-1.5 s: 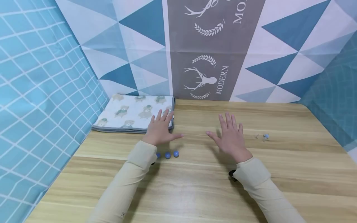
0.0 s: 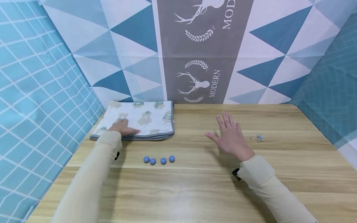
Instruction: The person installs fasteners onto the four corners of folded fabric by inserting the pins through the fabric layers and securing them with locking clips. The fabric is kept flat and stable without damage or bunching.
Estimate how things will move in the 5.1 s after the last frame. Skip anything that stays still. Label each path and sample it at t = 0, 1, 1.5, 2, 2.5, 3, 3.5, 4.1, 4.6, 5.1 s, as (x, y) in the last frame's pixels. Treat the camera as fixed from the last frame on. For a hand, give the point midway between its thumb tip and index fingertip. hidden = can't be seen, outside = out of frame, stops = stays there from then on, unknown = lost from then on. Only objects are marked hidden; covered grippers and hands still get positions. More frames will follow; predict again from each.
folded white bear-print fabric with grey trim: (136, 120) (181, 124) (190, 124) stops
small clear fastener pin: (251, 138) (251, 138) hidden hidden hidden hidden hidden hidden hidden (232, 134)
left hand: (129, 125) (172, 128) (184, 127) (180, 127) (219, 128) (227, 143) (227, 139) (217, 127) (212, 121) (210, 120)

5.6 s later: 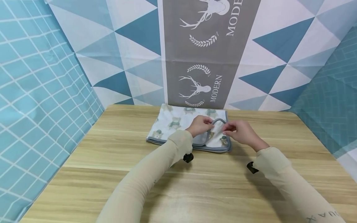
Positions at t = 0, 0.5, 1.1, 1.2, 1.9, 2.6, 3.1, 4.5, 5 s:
round blue locking clip: (171, 163) (171, 163) (171, 163) (171, 163) (171, 163) (171, 163) (171, 163) (171, 164) (181, 138)
left hand: (212, 126) (213, 125) (214, 123) (215, 124) (215, 125) (217, 130) (204, 138) (169, 167) (179, 140)
right hand: (221, 133) (221, 131) (219, 129) (219, 129) (221, 125) (218, 128) (219, 132) stops

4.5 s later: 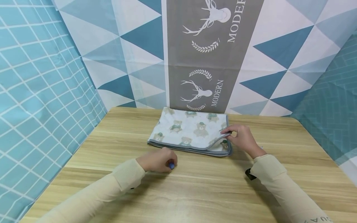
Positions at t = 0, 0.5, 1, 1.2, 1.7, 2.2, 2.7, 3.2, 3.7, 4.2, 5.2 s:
round blue locking clip: (172, 166) (182, 141) (201, 126) (207, 126) (215, 126) stops
left hand: (169, 169) (180, 143) (199, 127) (206, 127) (214, 127) stops

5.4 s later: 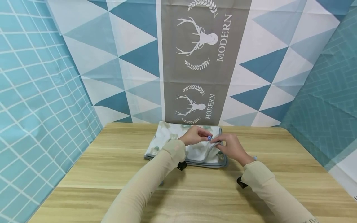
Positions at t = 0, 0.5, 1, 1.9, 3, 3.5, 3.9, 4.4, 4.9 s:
left hand: (208, 139) (210, 141) (210, 139) (197, 118) (186, 114) (211, 147) (212, 164) (211, 158) (202, 138)
right hand: (211, 145) (211, 146) (212, 145) (224, 138) (230, 139) (240, 144) (248, 157) (248, 162) (250, 162)

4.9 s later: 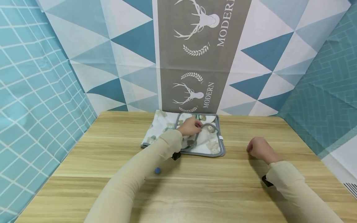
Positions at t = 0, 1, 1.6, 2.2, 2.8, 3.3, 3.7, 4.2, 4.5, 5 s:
small clear fastener pin: hidden (220, 135) (209, 129) (208, 129) (207, 128) (207, 127) (208, 127) hidden hidden hidden
right hand: (248, 153) (219, 137) (208, 131) (206, 131) (205, 129) (206, 129) stops

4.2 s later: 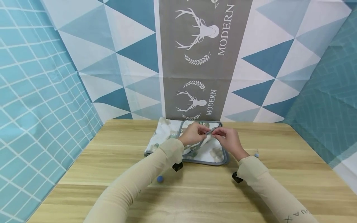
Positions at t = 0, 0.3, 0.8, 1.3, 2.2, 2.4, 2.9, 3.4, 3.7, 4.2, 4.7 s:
round blue locking clip: (160, 179) (160, 179) (160, 179) (160, 179) (161, 177) (168, 168) (195, 131) (203, 128) (205, 129) (205, 130) (206, 131)
left hand: (206, 135) (206, 135) (207, 139) (186, 145) (159, 180) (165, 171) (194, 133) (201, 129) (203, 130) (204, 130) (204, 133)

